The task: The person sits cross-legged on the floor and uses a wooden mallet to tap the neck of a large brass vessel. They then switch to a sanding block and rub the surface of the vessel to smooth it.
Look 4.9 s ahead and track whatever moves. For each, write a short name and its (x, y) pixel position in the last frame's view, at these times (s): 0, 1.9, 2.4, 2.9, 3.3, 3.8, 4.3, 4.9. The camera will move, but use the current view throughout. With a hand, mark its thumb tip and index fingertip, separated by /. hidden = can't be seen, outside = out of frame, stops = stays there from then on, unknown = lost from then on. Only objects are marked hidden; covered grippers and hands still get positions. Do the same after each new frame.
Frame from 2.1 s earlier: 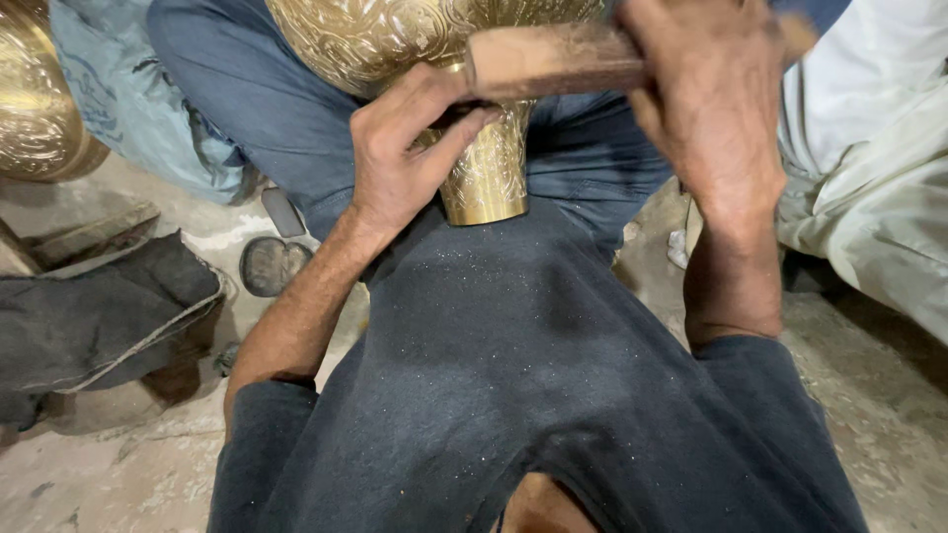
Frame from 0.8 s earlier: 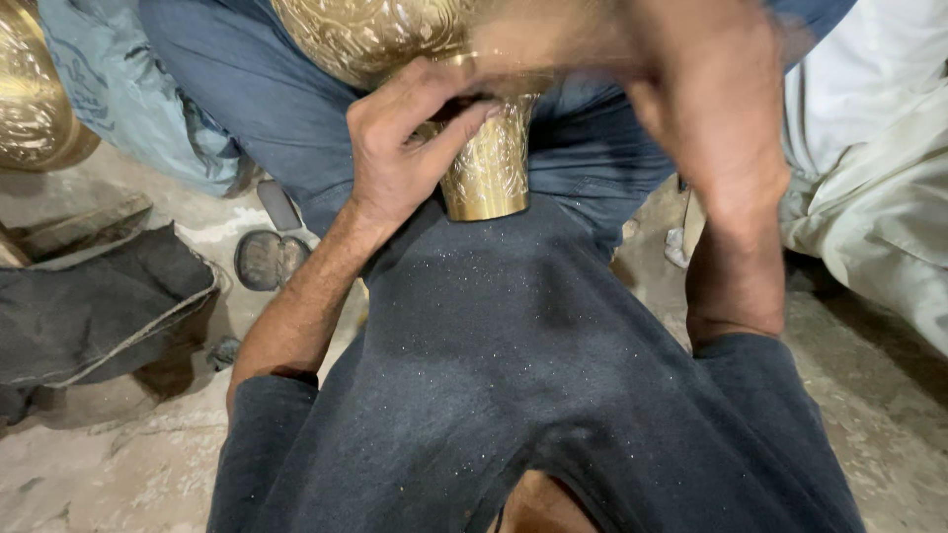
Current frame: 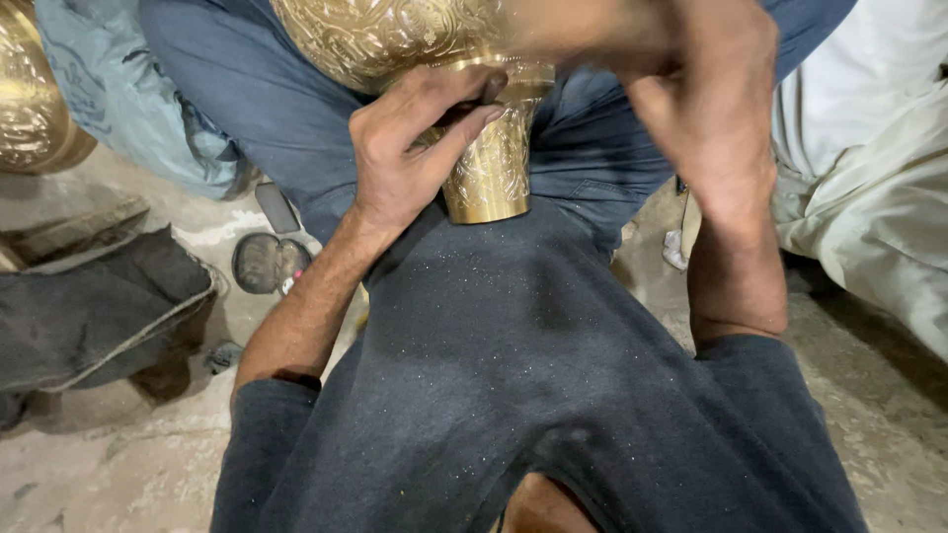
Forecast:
wooden stick mallet: (630, 27) (569, 170) (571, 172) (571, 172) (553, 174) (644, 84) (629, 58) (621, 62)
small metal chisel: (493, 86) (228, 22) (296, 40) (382, 63) (467, 85) (467, 84) (464, 94) hidden
left hand: (490, 117)/(476, 79) outside unknown
right hand: (640, 62)/(650, 3) (554, 198)/(598, 140) (519, 168)/(509, 142) (500, 186)/(497, 143) (551, 203)/(576, 164) (600, 127)/(650, 74) (625, 66)/(639, 19) (649, 80)/(651, 34)

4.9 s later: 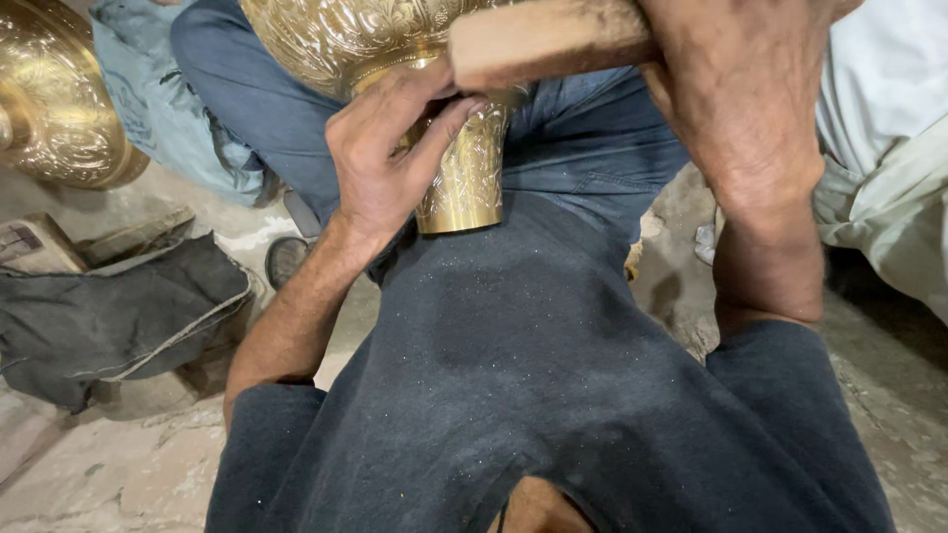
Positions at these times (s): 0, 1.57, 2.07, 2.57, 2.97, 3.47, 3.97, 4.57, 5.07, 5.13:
wooden stick mallet: (622, 30) (619, 11) (632, 17) (634, 28) (663, 23) (629, 36) (636, 36) (671, 29) (622, 39) (632, 35)
left hand: (476, 107)/(455, 55) (478, 105)/(454, 70) (479, 105)/(457, 63) (484, 112)/(463, 71) (486, 112)/(467, 61) (481, 114)/(466, 79) (486, 104)/(467, 72) (487, 109)/(466, 79) (480, 111)/(456, 85) (481, 113)/(458, 84)
right hand: (674, 58)/(670, 4) (654, 51)/outside (670, 48)/outside (682, 45)/outside (686, 51)/(700, 2) (670, 67)/(661, 13) (667, 65)/(660, 8) (653, 61)/(654, 8) (671, 62)/(676, 12) (673, 64)/(668, 11)

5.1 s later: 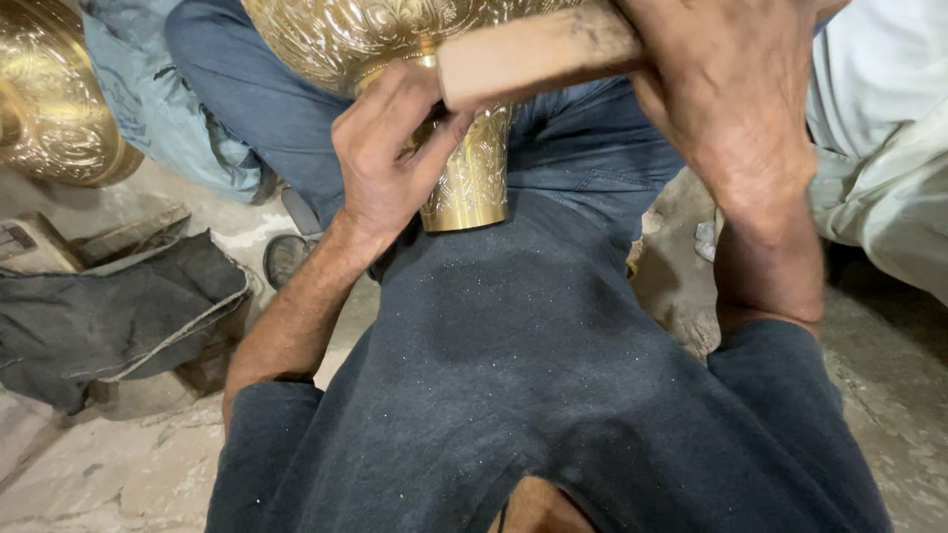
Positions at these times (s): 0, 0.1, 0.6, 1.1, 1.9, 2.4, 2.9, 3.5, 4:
wooden stick mallet: (615, 37) (624, 34) (628, 26) (636, 27) (628, 31) (627, 29) (627, 27) (626, 34) hidden
right hand: (665, 59)/(670, 9) (667, 61)/(662, 7) (661, 63)/(660, 10) (651, 44)/(659, 3) (663, 53)/(656, 7) (673, 63)/(670, 13) (675, 52)/(664, 5) (659, 57)/(653, 3) unknown

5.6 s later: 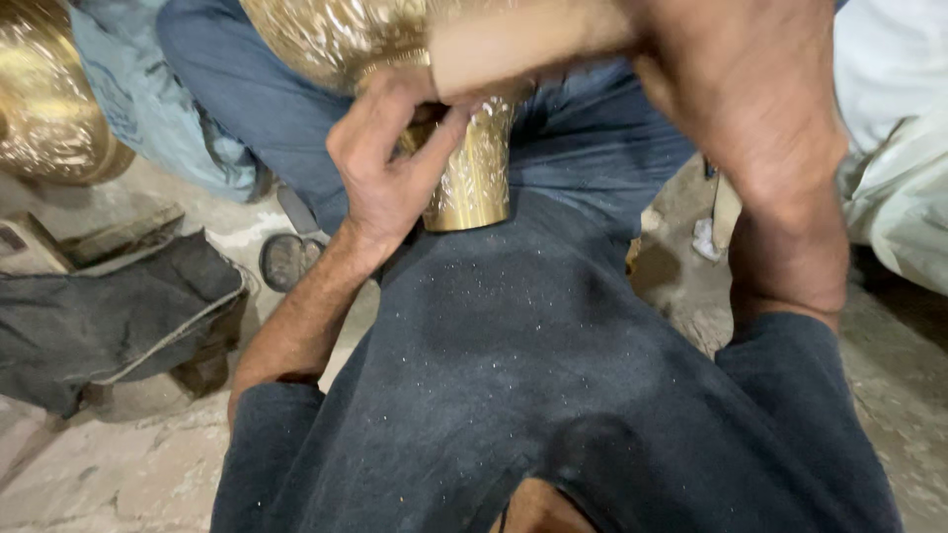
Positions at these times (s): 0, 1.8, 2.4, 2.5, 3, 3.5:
large engraved brass vase: (415, 33) (415, 33) (461, 10) (457, 2) outside (426, 27)
wooden stick mallet: (610, 25) hidden (577, 233) (574, 235) (544, 226) (490, 248)
small metal chisel: hidden (480, 78) (263, 40) (278, 35) (286, 89) (364, 160)
left hand: (470, 107)/(445, 80) (490, 107)/(467, 78) (275, 41)/(246, 37) (293, 40)/(264, 24) (297, 78)/(275, 70) (372, 154)/(356, 138)

